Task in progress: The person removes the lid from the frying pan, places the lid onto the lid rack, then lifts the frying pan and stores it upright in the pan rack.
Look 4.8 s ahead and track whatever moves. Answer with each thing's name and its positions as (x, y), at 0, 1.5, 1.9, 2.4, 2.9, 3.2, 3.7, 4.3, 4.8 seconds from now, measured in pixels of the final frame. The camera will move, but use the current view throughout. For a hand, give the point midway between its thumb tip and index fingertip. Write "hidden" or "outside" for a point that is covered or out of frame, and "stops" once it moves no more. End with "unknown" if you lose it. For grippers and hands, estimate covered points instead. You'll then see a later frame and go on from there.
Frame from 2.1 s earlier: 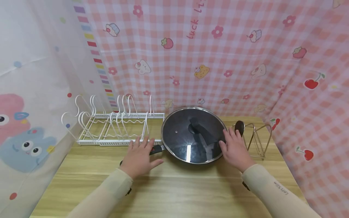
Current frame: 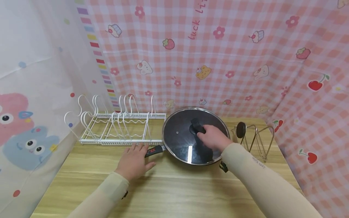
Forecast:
glass lid with black handle: (196, 136) (196, 135) (196, 132) (202, 126) (206, 124) (207, 124) (211, 122) (217, 120) (223, 120)
right hand: (196, 132) (196, 131) (196, 129) (200, 125) (205, 122) (206, 122) (209, 120) (214, 118) (220, 117)

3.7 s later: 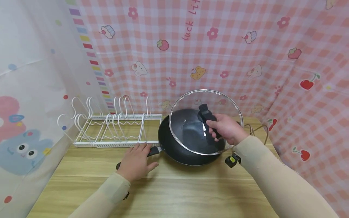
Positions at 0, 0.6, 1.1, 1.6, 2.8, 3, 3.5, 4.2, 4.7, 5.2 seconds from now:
glass lid with black handle: (206, 122) (213, 120) (218, 120) (226, 118) (247, 115) (249, 115) (255, 116) (262, 117) (268, 117) (273, 118)
left hand: (155, 151) (160, 150) (165, 148) (173, 148) (191, 150) unknown
right hand: (204, 120) (209, 118) (215, 117) (221, 117) (238, 117) (240, 117) (245, 116) (252, 117) (257, 118) (261, 119)

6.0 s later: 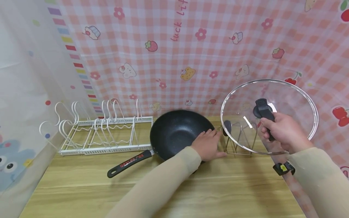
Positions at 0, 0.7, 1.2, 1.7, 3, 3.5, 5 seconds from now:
glass lid with black handle: (269, 116) (275, 116) (280, 115) (283, 116) (284, 118) (282, 120) (279, 121)
left hand: (222, 141) (228, 139) unknown
right hand: (256, 120) (259, 119) (263, 120) (264, 119) (265, 123) (263, 124) (259, 126)

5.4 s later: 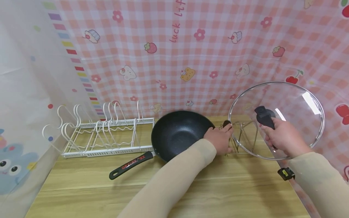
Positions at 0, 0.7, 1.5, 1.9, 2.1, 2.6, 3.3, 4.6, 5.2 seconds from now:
glass lid with black handle: (276, 121) (273, 122) (269, 123) (267, 124) (266, 125) (265, 125) (262, 124) (257, 123) (253, 122)
right hand: (257, 126) (255, 128) (251, 129) (250, 129) (249, 129) (247, 129) (246, 128) (240, 127) (236, 126)

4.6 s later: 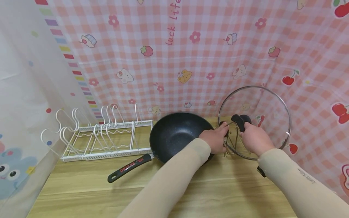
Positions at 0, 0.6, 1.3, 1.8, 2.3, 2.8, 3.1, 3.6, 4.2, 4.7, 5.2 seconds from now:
left hand: (225, 137) (224, 137) (225, 137) (225, 137) (225, 137) (225, 138) (224, 137) (224, 138) (222, 139) (218, 141) (210, 142)
right hand: (237, 127) (233, 127) (232, 126) (231, 125) (231, 127) (231, 126) (231, 127) (231, 128) (232, 124) (230, 122) (225, 123)

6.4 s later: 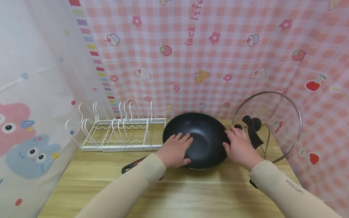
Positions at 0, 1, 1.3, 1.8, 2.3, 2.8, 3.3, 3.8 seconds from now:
left hand: (190, 148) (167, 155) (162, 156) (159, 156) unknown
right hand: (221, 136) (218, 146) (217, 149) stops

